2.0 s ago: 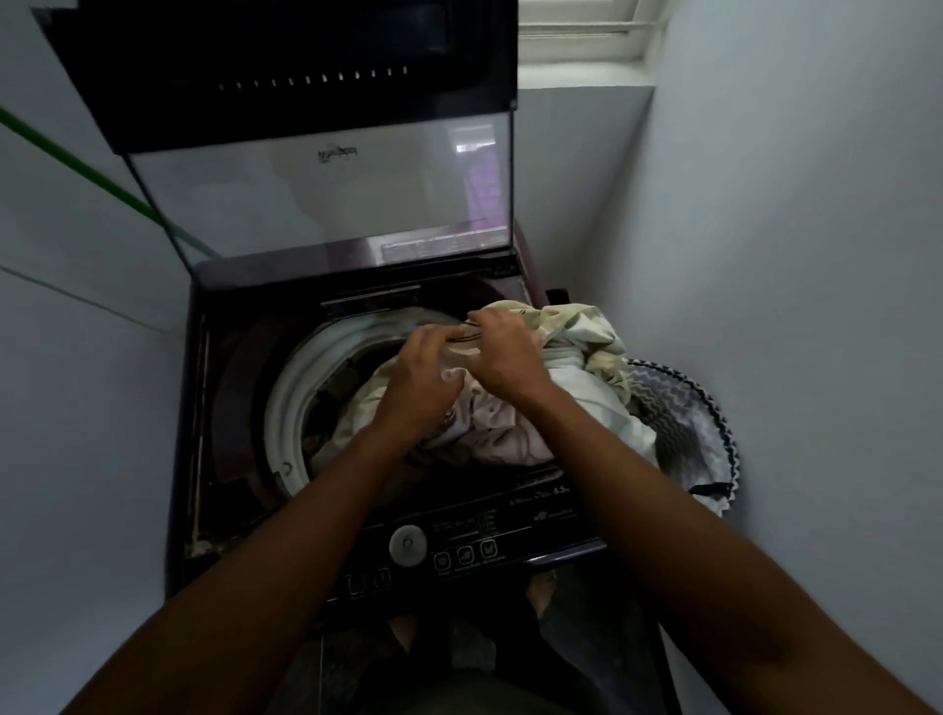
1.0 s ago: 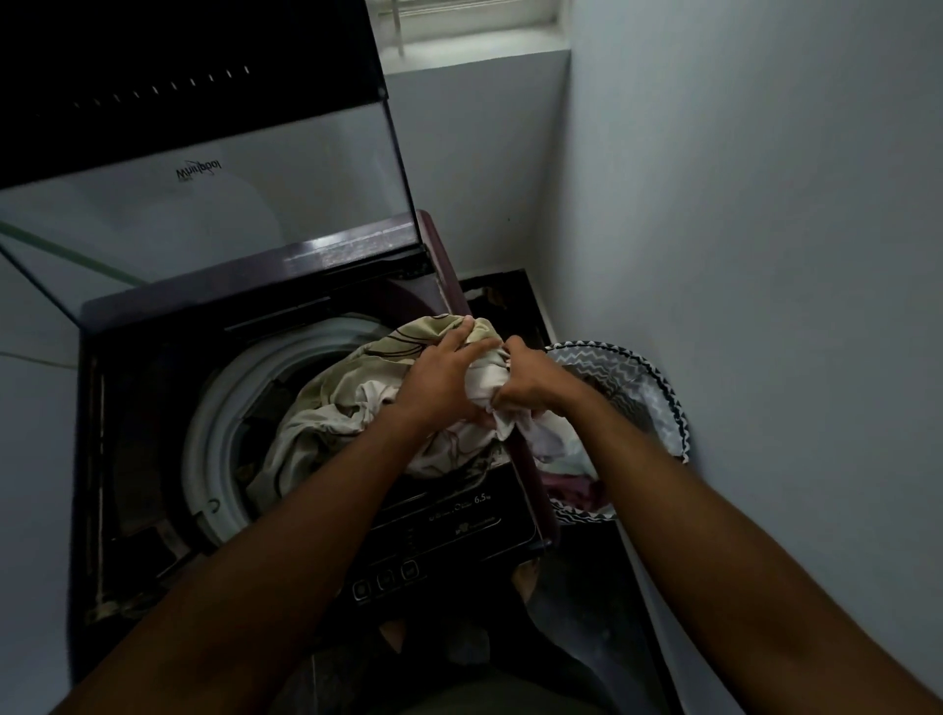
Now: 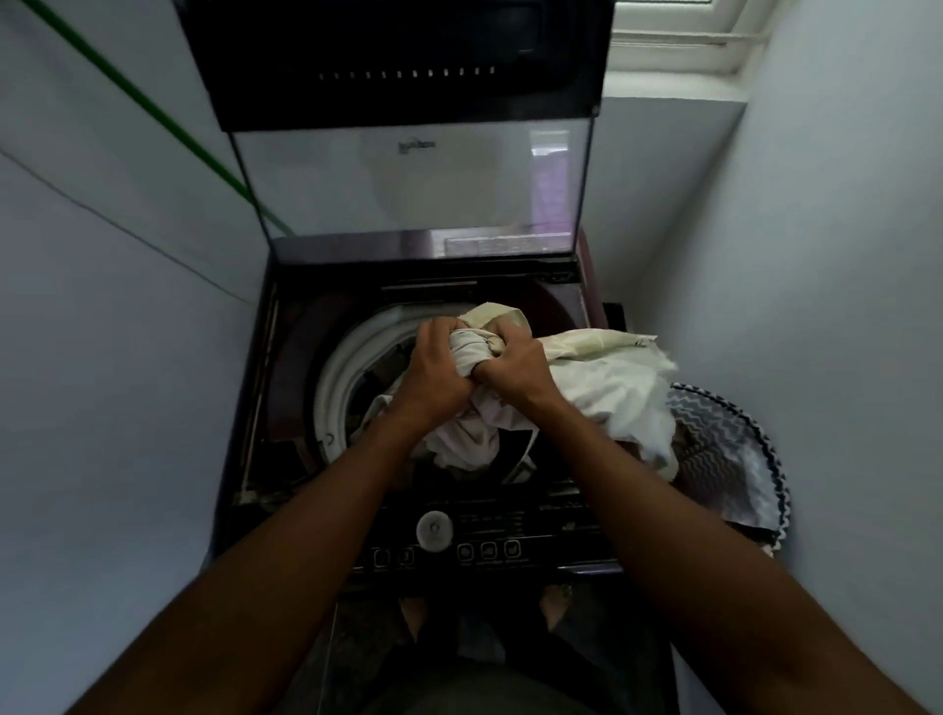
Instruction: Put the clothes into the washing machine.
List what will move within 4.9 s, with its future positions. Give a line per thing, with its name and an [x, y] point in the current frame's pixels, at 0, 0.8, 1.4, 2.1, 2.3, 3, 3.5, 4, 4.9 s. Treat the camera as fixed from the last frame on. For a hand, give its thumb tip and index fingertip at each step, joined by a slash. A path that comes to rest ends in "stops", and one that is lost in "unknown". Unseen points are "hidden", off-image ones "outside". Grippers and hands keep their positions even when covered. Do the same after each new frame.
cream and white cloth: [523, 383] [534, 397] [505, 387] [504, 358] [480, 367] [458, 394] [448, 423] [438, 434] [437, 434]
left hand: [484, 367]/[461, 331] [494, 384]/[496, 348] [594, 400]/[606, 335] [482, 336]/[475, 296] [442, 340]/[432, 313] [400, 422]/[406, 365] [433, 434]/[438, 401] [432, 419]/[428, 393] [431, 410]/[429, 387]
right hand: [471, 363]/[482, 347] [499, 375]/[508, 340] [586, 381]/[624, 352] [474, 337]/[472, 305] [431, 352]/[431, 324] [407, 397]/[416, 380] [432, 423]/[474, 381] [435, 404]/[459, 381] [418, 395]/[433, 376]

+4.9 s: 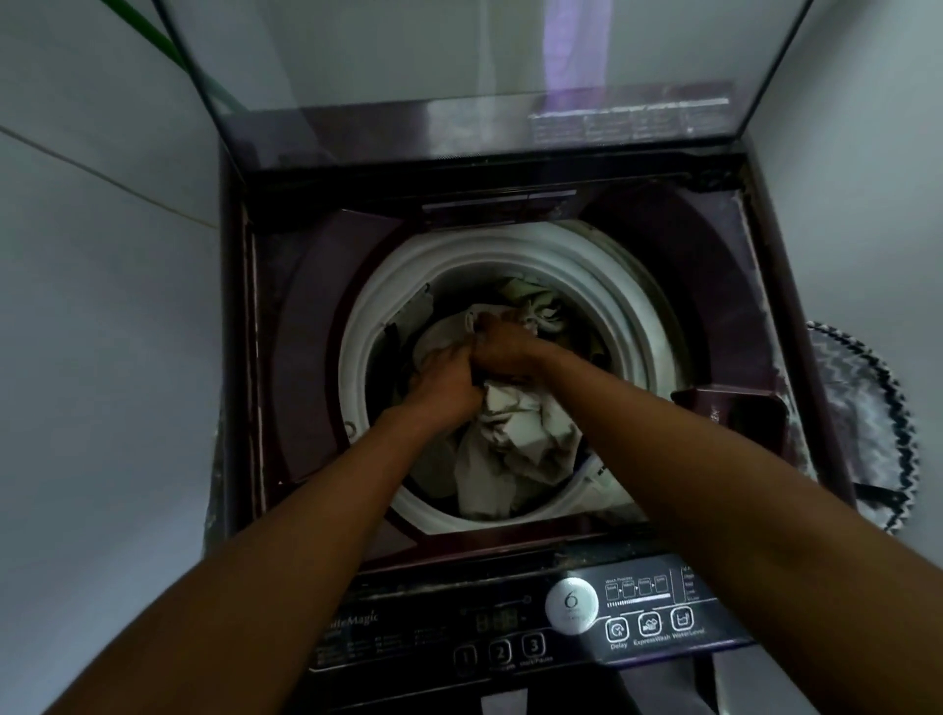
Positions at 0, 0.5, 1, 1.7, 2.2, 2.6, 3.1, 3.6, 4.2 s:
cream and white cloth: [501, 410] [556, 334] stops
brown cloth: [755, 377] [755, 377] [755, 377] [755, 377] [755, 377] [755, 377] [755, 377] [756, 370] [806, 394]
left hand: [497, 384]/[481, 344] [485, 357]/[495, 319] [597, 327]/[610, 291] [918, 379]/[935, 380] [819, 421]/[810, 418] [788, 424]/[769, 413] [783, 432]/[771, 408] [783, 414]/[780, 387] [842, 428]/[798, 362]
right hand: [470, 358]/[481, 324] [479, 381]/[491, 323] [657, 311]/[650, 280] [905, 403]/[897, 388] [845, 431]/[850, 435] [765, 426]/[758, 425] [798, 405]/[780, 414] [766, 380]/[776, 374] [860, 385]/[875, 397]

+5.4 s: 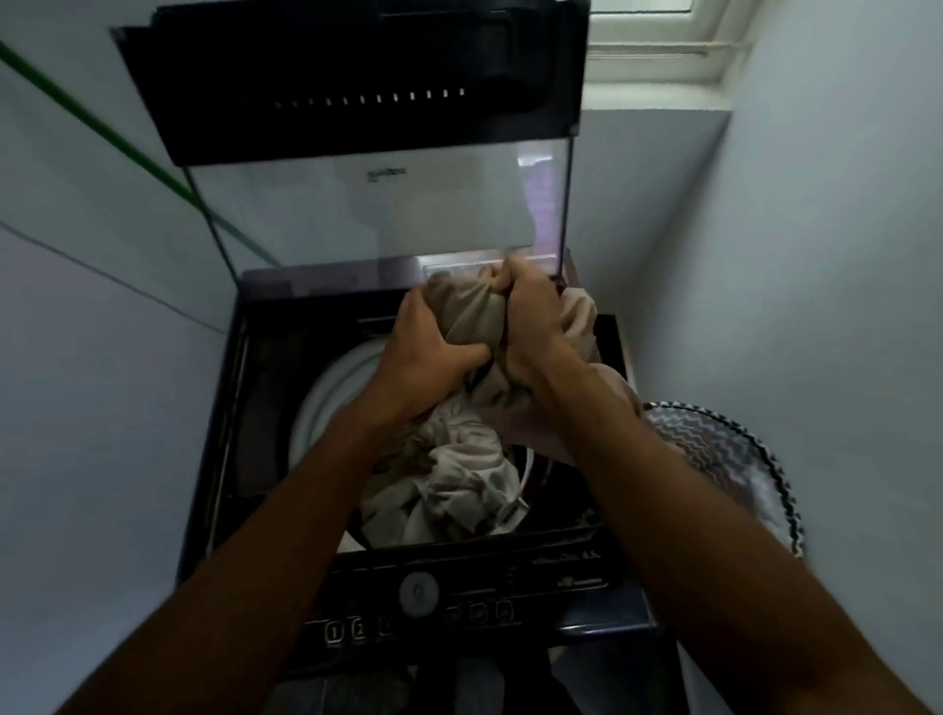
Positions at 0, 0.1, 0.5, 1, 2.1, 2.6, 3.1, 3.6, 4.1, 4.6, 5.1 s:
brown cloth: [516, 346] [519, 376] [545, 424] [543, 433] [566, 415] [453, 399] [485, 409] [515, 424] [507, 415] [509, 420] [503, 395]
left hand: [487, 351]/[448, 285] [455, 370]/[417, 305] [440, 415]/[466, 368] [613, 439]/[629, 382] [626, 405]/[575, 370] [452, 373]/[418, 345] [414, 432]/[416, 390] [510, 398]/[504, 363] [603, 443]/[613, 363] [608, 430]/[618, 363] [497, 371]/[510, 313]
right hand: [489, 288]/[493, 296] [443, 317]/[438, 328] [445, 391]/[438, 400] [588, 423]/[621, 397] [570, 373]/[568, 373] [400, 343]/[398, 346] [402, 412]/[400, 423] [506, 393]/[526, 346] [576, 408]/[615, 369] [602, 405]/[615, 388] [488, 350]/[504, 340]

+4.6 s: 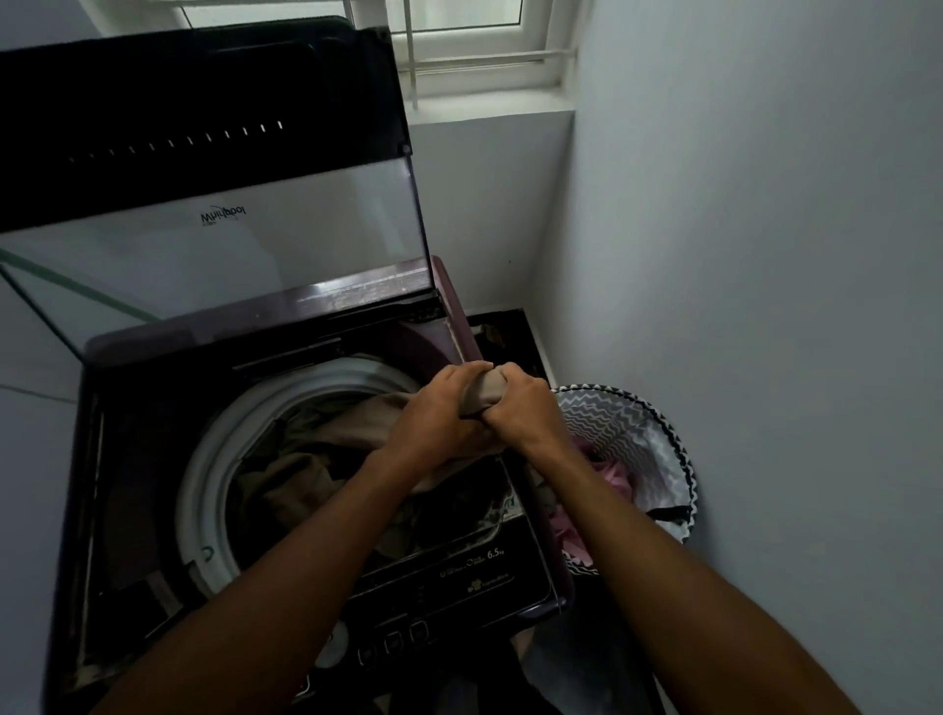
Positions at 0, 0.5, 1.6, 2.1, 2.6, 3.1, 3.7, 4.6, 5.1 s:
brown cloth: [398, 439] [374, 420] [404, 436] [385, 434] [397, 430] [395, 432] [370, 427] [335, 457] [323, 468]
left hand: [492, 429]/[491, 364] [362, 397]/[363, 338] [338, 472]/[347, 442] [496, 440]/[491, 377] [491, 445]/[499, 363] [454, 400]/[434, 365] [301, 471]/[253, 424] [322, 468]/[285, 448] [317, 463]/[286, 465]
right hand: [485, 406]/[496, 387] [353, 377]/[367, 365] [347, 463]/[350, 445] [469, 427]/[511, 358] [467, 423]/[495, 384] [445, 395]/[437, 377] [274, 475]/[273, 453] [309, 466]/[363, 414] [299, 466]/[334, 441]

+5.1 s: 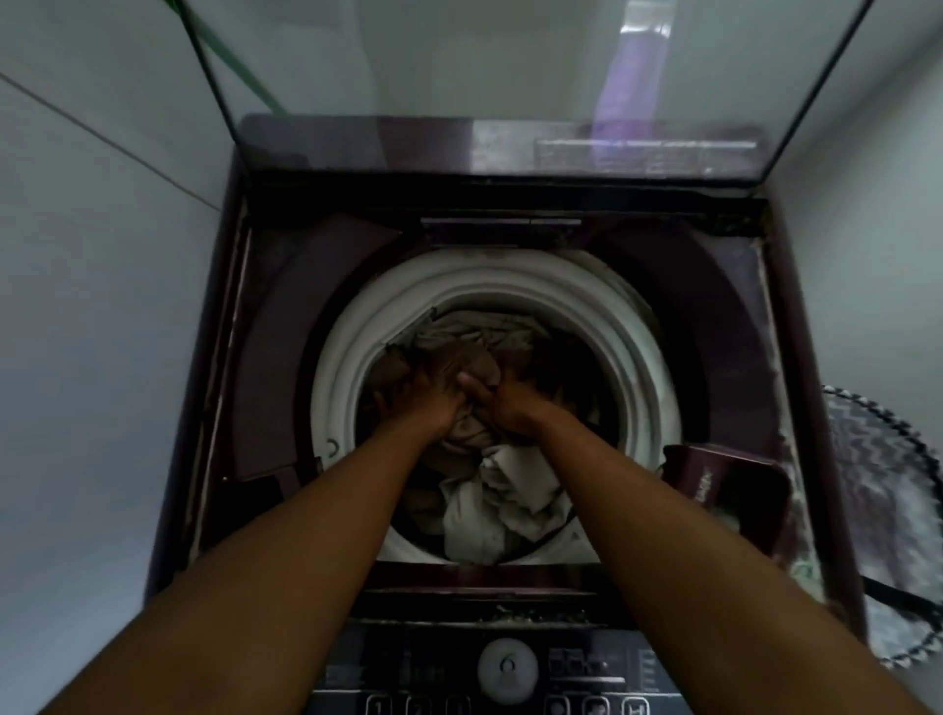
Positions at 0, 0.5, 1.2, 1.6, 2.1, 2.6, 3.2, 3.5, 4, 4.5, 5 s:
brown cloth: [469, 380] [483, 371] [476, 350] [476, 350] [476, 350] [476, 350] [476, 350] [476, 350] [476, 350] [476, 350] hidden
pink satin curtain: [813, 540] [813, 540] [813, 540] [813, 540] [813, 540] [813, 540] [817, 527] [903, 544] outside hidden [865, 507]
left hand: [466, 373]/[421, 358] [475, 347]/[437, 341] [521, 360]/[523, 339] [715, 349]/[714, 336] [907, 467]/[907, 439] [785, 492]/[772, 467] [748, 502]/[752, 457] [805, 533]/[816, 474] outside outside [576, 280]/[550, 281]
right hand: [454, 374]/[490, 352] [488, 454]/[497, 442] [527, 379]/[553, 338] [732, 341]/[738, 334] [911, 465]/[902, 461] [802, 513]/[789, 516] [789, 501]/[783, 499] [888, 496]/[852, 482] outside outside [660, 241]/[608, 255]

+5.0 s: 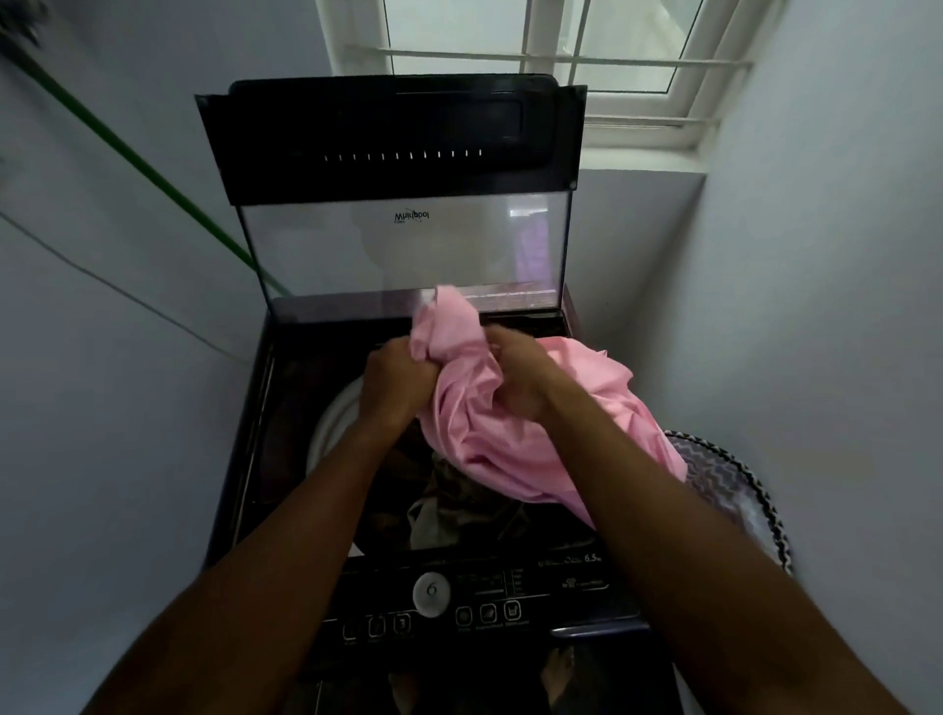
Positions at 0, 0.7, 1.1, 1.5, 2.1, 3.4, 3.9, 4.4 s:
pink satin curtain: [523, 413] [556, 435] [569, 450] [581, 448] [565, 434] [484, 429] [489, 421] [500, 421]
left hand: [440, 358]/[433, 361] [558, 445]/[544, 374] [619, 490]/[632, 387] [625, 493]/[633, 393] [564, 441]/[561, 354] [511, 440]/[514, 375] [599, 455]/[601, 393] [568, 428]/[564, 357]
right hand: [470, 337]/[455, 346] [549, 388]/[559, 369] [588, 430]/[624, 413] [592, 425]/[605, 442] [542, 375]/[544, 367] [513, 399]/[520, 374] [587, 411]/[601, 379] [592, 398]/[587, 393]

